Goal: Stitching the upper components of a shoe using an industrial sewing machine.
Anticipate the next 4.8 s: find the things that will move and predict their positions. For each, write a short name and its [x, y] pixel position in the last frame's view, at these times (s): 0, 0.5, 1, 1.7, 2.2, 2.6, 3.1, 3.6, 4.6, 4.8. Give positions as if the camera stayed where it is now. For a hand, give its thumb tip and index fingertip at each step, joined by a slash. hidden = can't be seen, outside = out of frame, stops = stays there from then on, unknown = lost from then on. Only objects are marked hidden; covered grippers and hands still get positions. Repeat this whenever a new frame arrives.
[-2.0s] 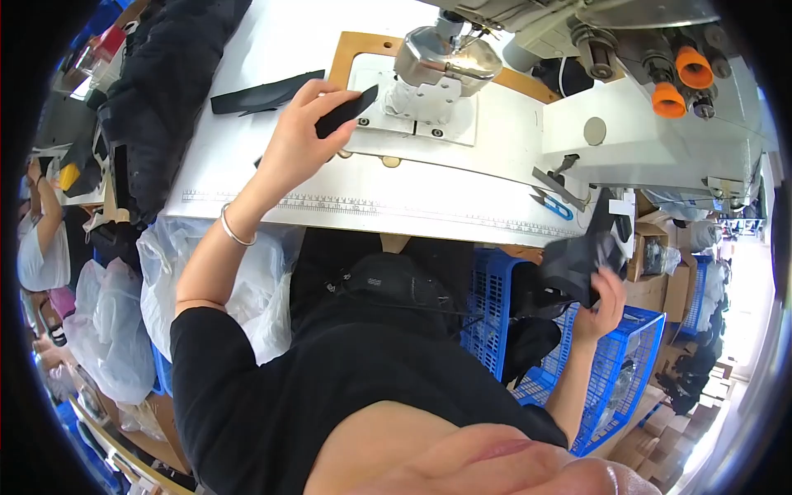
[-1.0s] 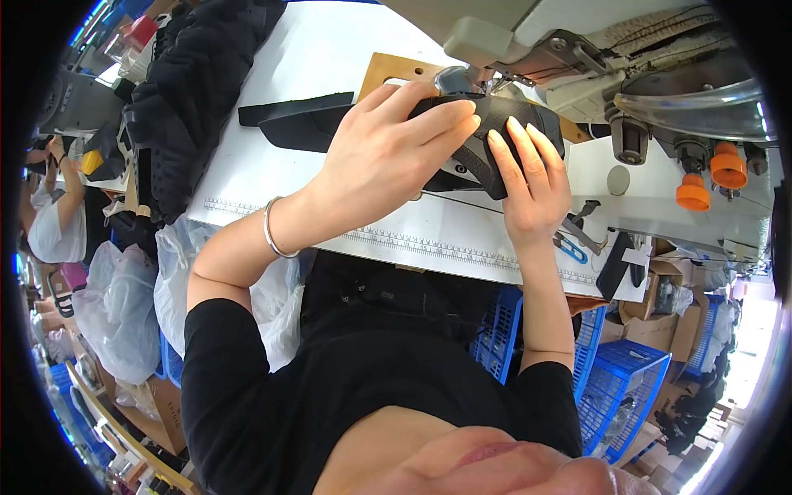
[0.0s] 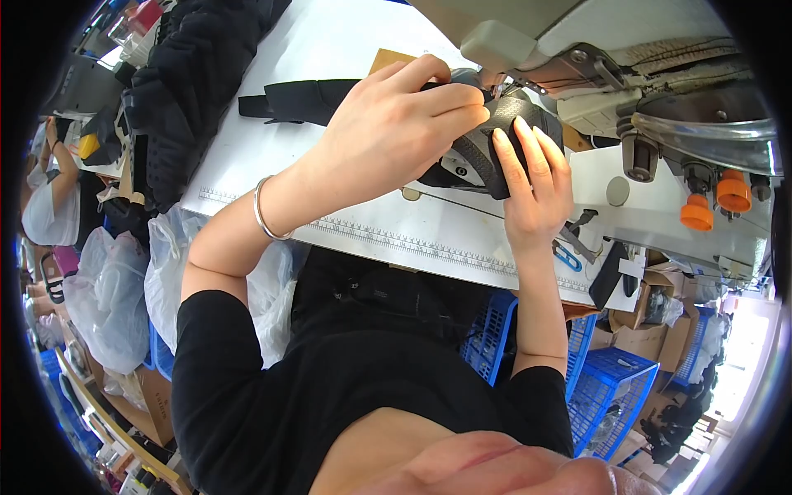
black mesh shoe upper: [501, 124] [504, 118] [507, 120] [508, 118] [514, 115] [516, 112] [518, 109] [513, 117] stops
black shoe overlay panel: [324, 101] [333, 104] [333, 107] [330, 112] [330, 128] [339, 145] [457, 182] [442, 179] [433, 189] [432, 189]
left hand: [433, 131]/[473, 110] [441, 123]/[476, 106] [444, 125]/[474, 110] [458, 119]/[469, 107] [461, 122]/[474, 108] [469, 116]/[477, 107] [474, 118]/[480, 111] [440, 133]/[474, 110] [439, 156]/[461, 150] [439, 156]/[462, 149]
right hand: [500, 164]/[496, 133] [507, 160]/[502, 129] [503, 160]/[498, 134] [487, 164]/[486, 141] [493, 160]/[491, 139] [504, 156]/[502, 133] [519, 147]/[509, 122] [528, 157]/[526, 126] [487, 192]/[499, 144] [489, 192]/[501, 144]

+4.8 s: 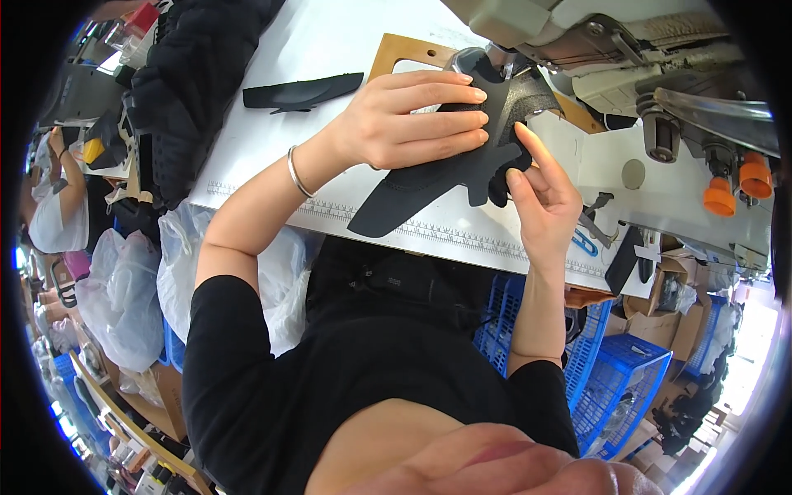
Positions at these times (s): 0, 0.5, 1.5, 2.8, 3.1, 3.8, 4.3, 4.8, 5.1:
black mesh shoe upper: [523, 103] [528, 103] [524, 103] [529, 95] [528, 93] [526, 93] [529, 91] [550, 87] [549, 88]
black shoe overlay panel: [445, 173] [447, 178] [455, 149] [472, 70] [471, 67] [473, 64] [475, 58] [446, 110] [444, 106]
left hand: [452, 139]/[475, 131] [454, 141]/[477, 134] [462, 114]/[491, 100] [485, 140]/[498, 112] [484, 141]/[503, 112] [487, 137]/[504, 110] [496, 132]/[507, 103] [505, 120]/[506, 103] [503, 118]/[501, 101]
right hand: [504, 176]/[515, 126] [507, 178]/[518, 129] [528, 137]/[532, 96] [510, 139]/[527, 109] [510, 138]/[526, 107] [509, 138]/[526, 104] [520, 126]/[534, 91] [552, 112]/[532, 93] [550, 113]/[533, 93]

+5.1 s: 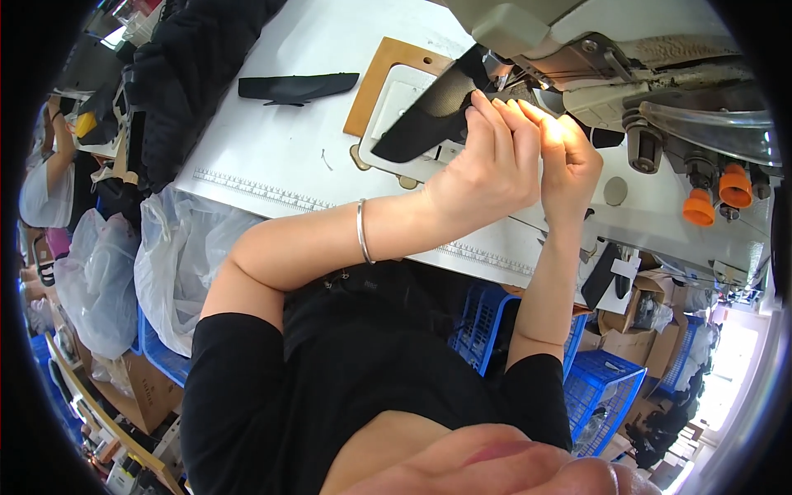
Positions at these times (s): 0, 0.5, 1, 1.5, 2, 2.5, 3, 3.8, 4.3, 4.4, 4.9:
black mesh shoe upper: [540, 101] [542, 103] [511, 137] [535, 111] [529, 109] [512, 109] [532, 108] stops
black shoe overlay panel: [436, 111] [427, 80] [428, 55] [449, 37] [463, 69] [472, 59] [472, 60] [479, 47] [479, 45] [482, 53] [489, 64]
left hand: [492, 127]/[491, 110] [473, 122]/[481, 104] [464, 113]/[479, 99] [467, 138]/[487, 118] [468, 121]/[481, 106] [456, 103]/[476, 92] [452, 120]/[476, 100] [453, 95]/[474, 86] [459, 94]/[471, 85] [450, 93]/[474, 84] [455, 82]/[471, 60]
right hand: [538, 126]/[523, 106] [531, 134]/[520, 110] [545, 130]/[517, 104] [554, 140]/[515, 104] [547, 152]/[512, 110] [535, 176]/[519, 120] [525, 180]/[518, 120] [513, 176]/[511, 119] [519, 167]/[512, 112] stops

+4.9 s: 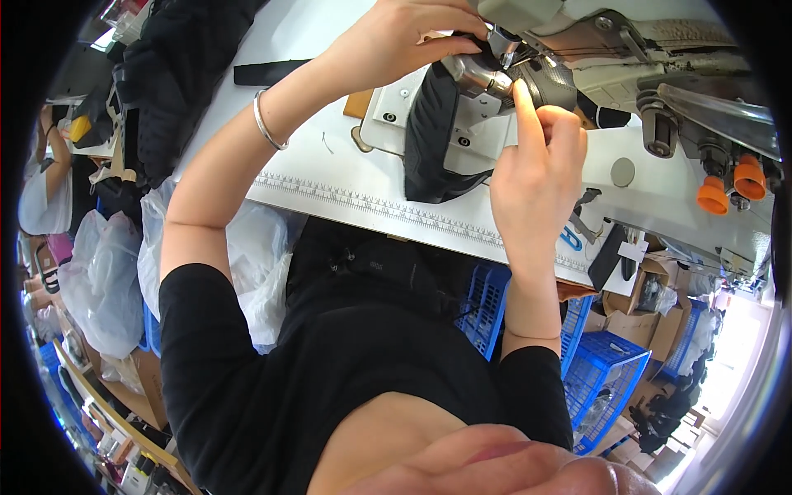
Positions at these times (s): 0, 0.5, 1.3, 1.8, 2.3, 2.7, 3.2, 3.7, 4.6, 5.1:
black mesh shoe upper: [544, 87] [490, 132] [498, 130] [500, 130] [496, 130] [469, 95] [510, 101] stops
black shoe overlay panel: [493, 42] [461, 19] [442, 14] [431, 14] [452, 24] [422, 31] [457, 150] [467, 157] [457, 151] [459, 158]
left hand: [458, 60]/[474, 38] [458, 83]/[481, 70] [463, 99]/[490, 83] [462, 98]/[487, 88] [457, 87]/[479, 81] [396, 41]/[419, 26] [470, 116]/[487, 98] [474, 117]/[495, 99] [466, 114]/[489, 99] [463, 123]/[489, 110]
right hand: [522, 143]/[517, 92] [554, 97]/[538, 71] [547, 84]/[538, 62] [546, 80]/[537, 62] [551, 85]/[547, 63] [468, 128]/[492, 86] [519, 124]/[530, 87] [523, 125]/[534, 89] [509, 125]/[523, 87] [502, 137]/[522, 90]

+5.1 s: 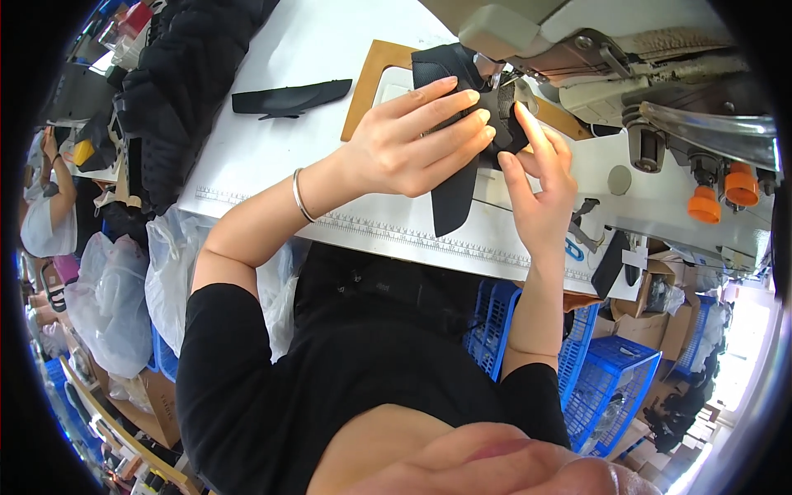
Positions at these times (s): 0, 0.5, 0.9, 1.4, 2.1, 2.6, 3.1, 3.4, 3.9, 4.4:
black mesh shoe upper: [506, 118] [509, 123] [499, 124] [510, 115] [507, 114] [505, 112] [508, 110] [508, 108] [512, 102] [508, 96]
black shoe overlay panel: [455, 179] [466, 181] [442, 148] [454, 64] [452, 61] [453, 56] [450, 56] [451, 56] [447, 76] [444, 65]
left hand: [458, 144]/[482, 130] [466, 139]/[489, 125] [450, 120]/[479, 106] [471, 175]/[491, 109] [462, 132]/[483, 111] [459, 121]/[483, 101] [460, 126]/[488, 107] [456, 126]/[484, 107] [476, 135]/[480, 112] [466, 127]/[480, 110]
right hand: [497, 155]/[514, 107] [505, 152]/[518, 104] [486, 150]/[515, 104] [484, 149]/[519, 106] [481, 140]/[518, 101] [473, 132]/[519, 98] [466, 134]/[521, 99] [468, 135]/[519, 98] [513, 132]/[521, 104] [506, 126]/[510, 104]

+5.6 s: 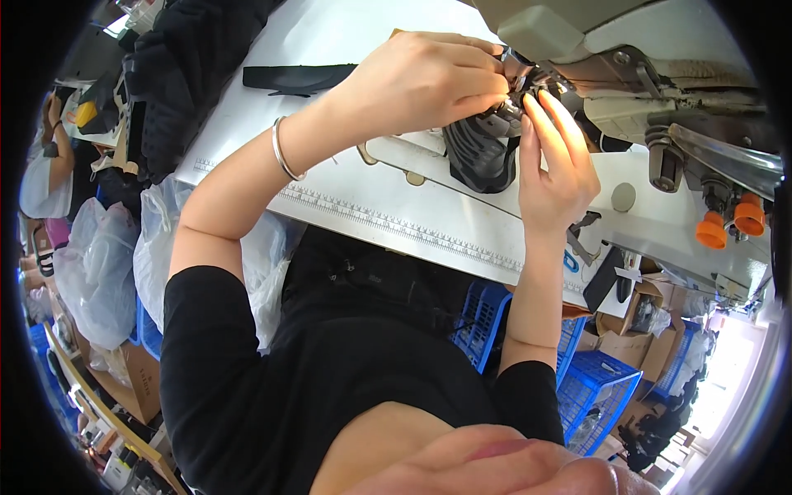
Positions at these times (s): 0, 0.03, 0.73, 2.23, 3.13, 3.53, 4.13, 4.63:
black mesh shoe upper: [485, 151] [485, 152] [464, 133] [510, 122] [514, 125] [512, 122] [516, 105] [518, 103]
black shoe overlay panel: [501, 57] [501, 58] [445, 56] [498, 141] [494, 137] [492, 135] [533, 142] [540, 138]
left hand: [481, 101]/[491, 89] [481, 100]/[491, 88] [440, 51]/[460, 41] [457, 101]/[494, 92] [457, 96]/[493, 87] [453, 89]/[496, 83] [483, 157]/[506, 119] [500, 159]/[508, 122]
right hand: [518, 120]/[524, 102] [519, 119]/[525, 101] [499, 132]/[510, 112] [515, 131]/[519, 110] [519, 127]/[521, 105] [512, 129]/[515, 107] [529, 128]/[536, 94] [528, 132]/[536, 111]

